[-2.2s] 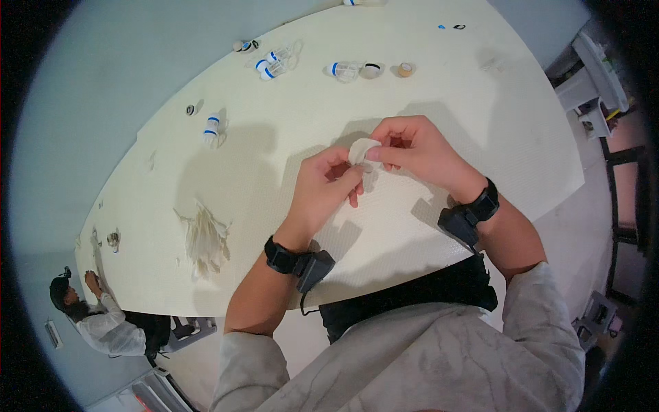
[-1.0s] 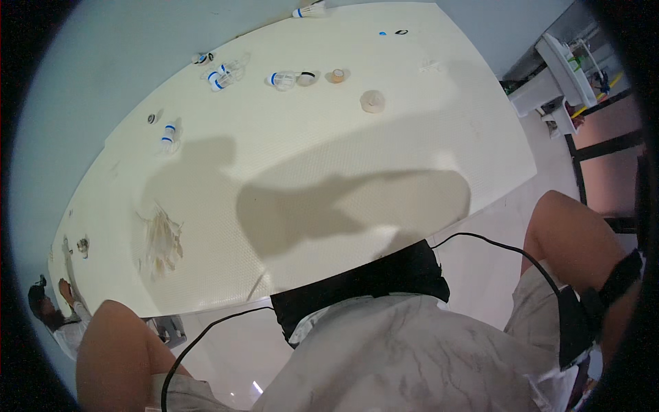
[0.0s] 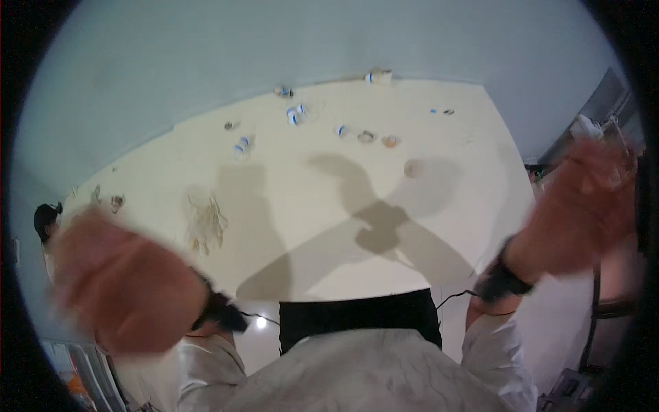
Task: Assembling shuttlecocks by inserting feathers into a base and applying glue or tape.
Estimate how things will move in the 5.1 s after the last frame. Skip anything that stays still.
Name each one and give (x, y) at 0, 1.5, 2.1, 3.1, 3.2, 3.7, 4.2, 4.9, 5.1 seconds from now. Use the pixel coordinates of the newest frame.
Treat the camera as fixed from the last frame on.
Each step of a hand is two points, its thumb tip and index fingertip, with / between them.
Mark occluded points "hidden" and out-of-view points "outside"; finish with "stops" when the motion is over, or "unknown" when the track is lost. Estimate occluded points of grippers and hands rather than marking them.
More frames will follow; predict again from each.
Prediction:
white shuttlecock base with blue band: (346, 132) (333, 180) (334, 179) (350, 161) (348, 163) (354, 163) (359, 163) (358, 166) (356, 167)
left hand: (91, 301)/(74, 270) (210, 192)/(200, 195) (210, 192)/(201, 193) (332, 170)/(333, 160) (332, 166)/(331, 155) (333, 172)/(332, 171) stops
right hand: (628, 218)/(631, 159) (326, 182)/(327, 175) (328, 182)/(327, 176) (357, 161)/(352, 152) (355, 164)/(347, 156) (364, 151)/(351, 161) (371, 143)/(358, 161) stops

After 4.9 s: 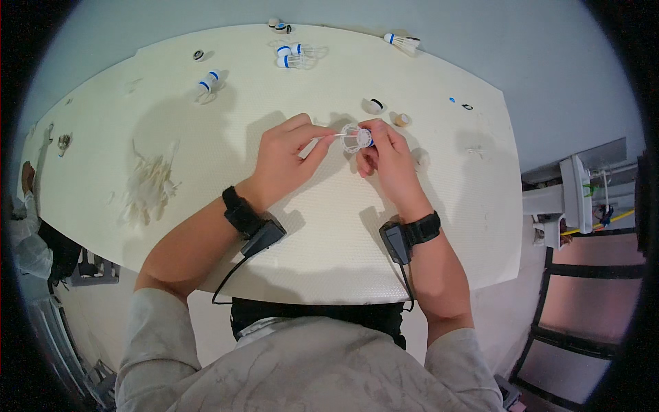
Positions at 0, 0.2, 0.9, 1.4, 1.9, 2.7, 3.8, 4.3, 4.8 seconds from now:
left hand: (328, 137)/(331, 130) (325, 139)/(327, 133) (327, 138)/(329, 132) (327, 136)/(328, 132) (329, 137)/(328, 134) (325, 128)/(320, 130) (328, 136)/(320, 139) stops
right hand: (377, 115)/(354, 130) (376, 117)/(353, 133) (376, 117)/(355, 131) (374, 119)/(352, 130) (371, 117)/(349, 127) (370, 117)/(354, 130) (372, 118)/(351, 132) (368, 119)/(351, 135) (364, 120)/(349, 137)

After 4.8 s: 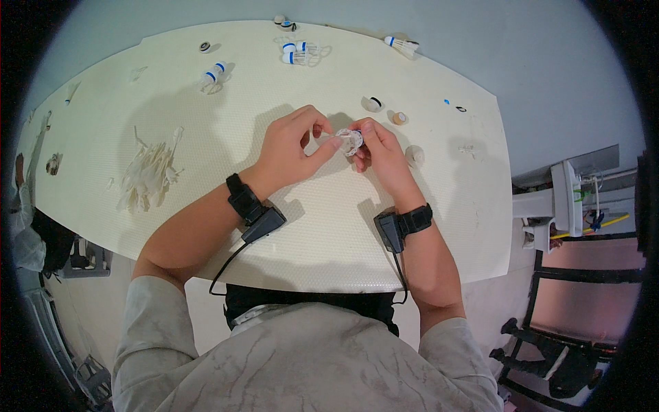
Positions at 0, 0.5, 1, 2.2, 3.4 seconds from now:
white shuttlecock base with blue band: (349, 141) (345, 144) (342, 149) (348, 136) (351, 163)
white feather: (327, 139) (319, 145) (320, 149) (307, 129) (321, 151)
left hand: (335, 137)/(326, 131) (335, 142)/(328, 138) (333, 146)/(325, 142) (318, 125)/(320, 125) (334, 154)/(330, 150)
right hand: (364, 116)/(348, 131) (355, 123)/(344, 134) (348, 134)/(339, 140) (355, 115)/(347, 121) (536, 401)/(518, 383)

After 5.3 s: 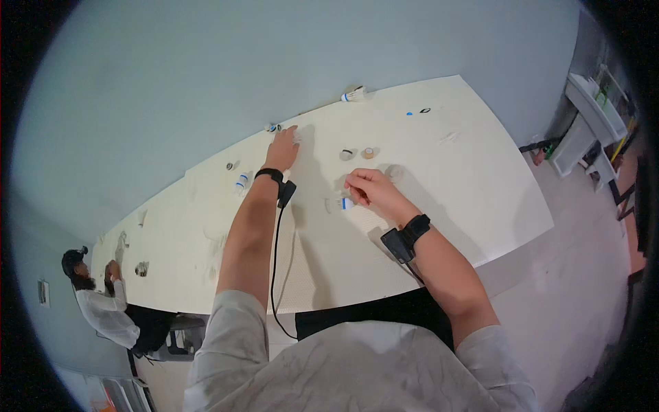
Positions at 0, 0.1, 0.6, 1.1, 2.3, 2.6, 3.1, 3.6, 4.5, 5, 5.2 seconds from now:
bunch of blue-banded shuttlecock bases: hidden (286, 136) (316, 219) (321, 212) (312, 229) (313, 219) (314, 213) (320, 208) (323, 217) stops
left hand: (299, 142)/(295, 122) (290, 136)/(290, 121) (317, 203)/(328, 189) (327, 221)/(335, 231) (308, 198)/(324, 216) (304, 198)/(323, 211) (317, 214)/(329, 221) (323, 217)/(334, 223) (316, 218)/(328, 212) (344, 242)/(334, 223) (343, 237)/(325, 218)
right hand: (348, 173)/(349, 187) (345, 175)/(346, 188) (326, 219)/(322, 202) (328, 214)/(335, 201) (324, 241)/(321, 234) (326, 226)/(327, 221) (330, 216)/(332, 213) (347, 189)/(346, 187) (323, 227)/(328, 209) stops

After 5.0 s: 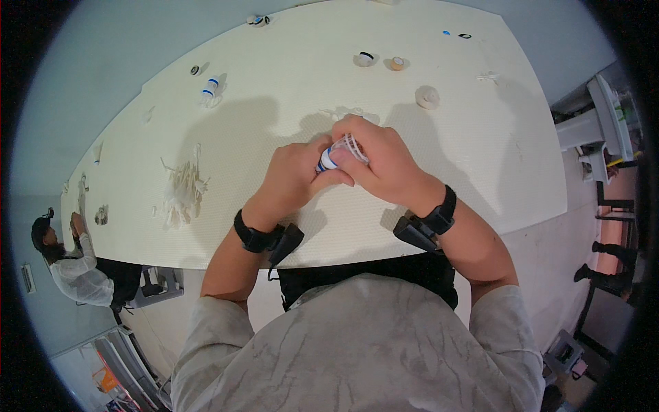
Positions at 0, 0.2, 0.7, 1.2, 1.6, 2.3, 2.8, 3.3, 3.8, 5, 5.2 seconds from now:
bunch of blue-banded shuttlecock bases: (340, 153) (337, 152) (340, 148) (293, 137) (304, 154) (357, 141) (362, 157) (359, 155) (351, 155) (342, 152) (346, 155)
left hand: (353, 178)/(338, 148) (350, 168)/(325, 140) (347, 162)/(327, 139) (270, 100)/(305, 125) (251, 109)/(288, 118) (350, 158)/(345, 168) (359, 181)/(336, 179) (360, 182)/(345, 175) (359, 180)/(343, 174) (354, 168)/(338, 159) (357, 168)/(342, 160)
right hand: (333, 155)/(336, 136) (328, 154)/(333, 133) (334, 143)/(342, 133) (335, 155)/(348, 145) (310, 169)/(321, 150) (362, 115)/(365, 118) (349, 136)/(356, 135) (353, 133)/(358, 130) (349, 136)/(355, 133) (332, 154)/(338, 132) (331, 160)/(341, 142)

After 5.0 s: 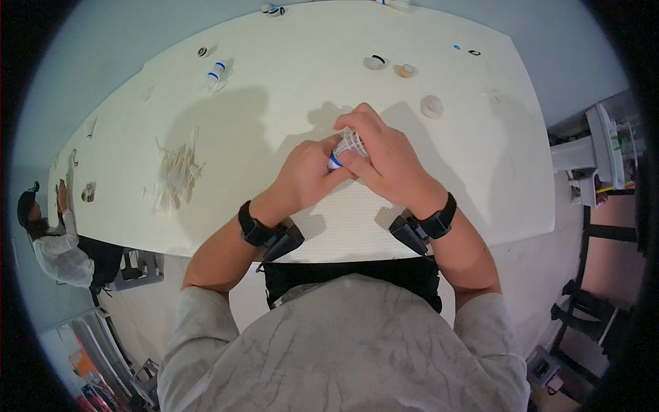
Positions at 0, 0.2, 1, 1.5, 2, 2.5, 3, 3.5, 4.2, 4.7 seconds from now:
bunch of blue-banded shuttlecock bases: (346, 150) (349, 154) (415, 105) (402, 106) (393, 106) (390, 108) (357, 147) (374, 149) (381, 136) (375, 141)
white shuttlecock base with blue band: (212, 77) (212, 77) (212, 77) (212, 77) (212, 77) (209, 81) (362, 158) (398, 121) (364, 128) (347, 132)
left hand: (355, 167)/(339, 157) (358, 167)/(343, 158) (318, 117)/(309, 139) (250, 67)/(254, 91) (197, 57)/(196, 69) (211, 83)/(194, 82) (312, 148)/(314, 116) (333, 106)/(348, 86) (345, 132)/(347, 140) (316, 98)/(341, 149)
right hand: (338, 151)/(345, 129) (335, 157)/(346, 140) (407, 87)/(403, 91) (390, 90)/(387, 93) (383, 92)/(380, 93) (375, 95)/(373, 95) (336, 148)/(325, 132) (368, 124)/(339, 122) (354, 142)/(352, 103) (352, 141)/(350, 103)

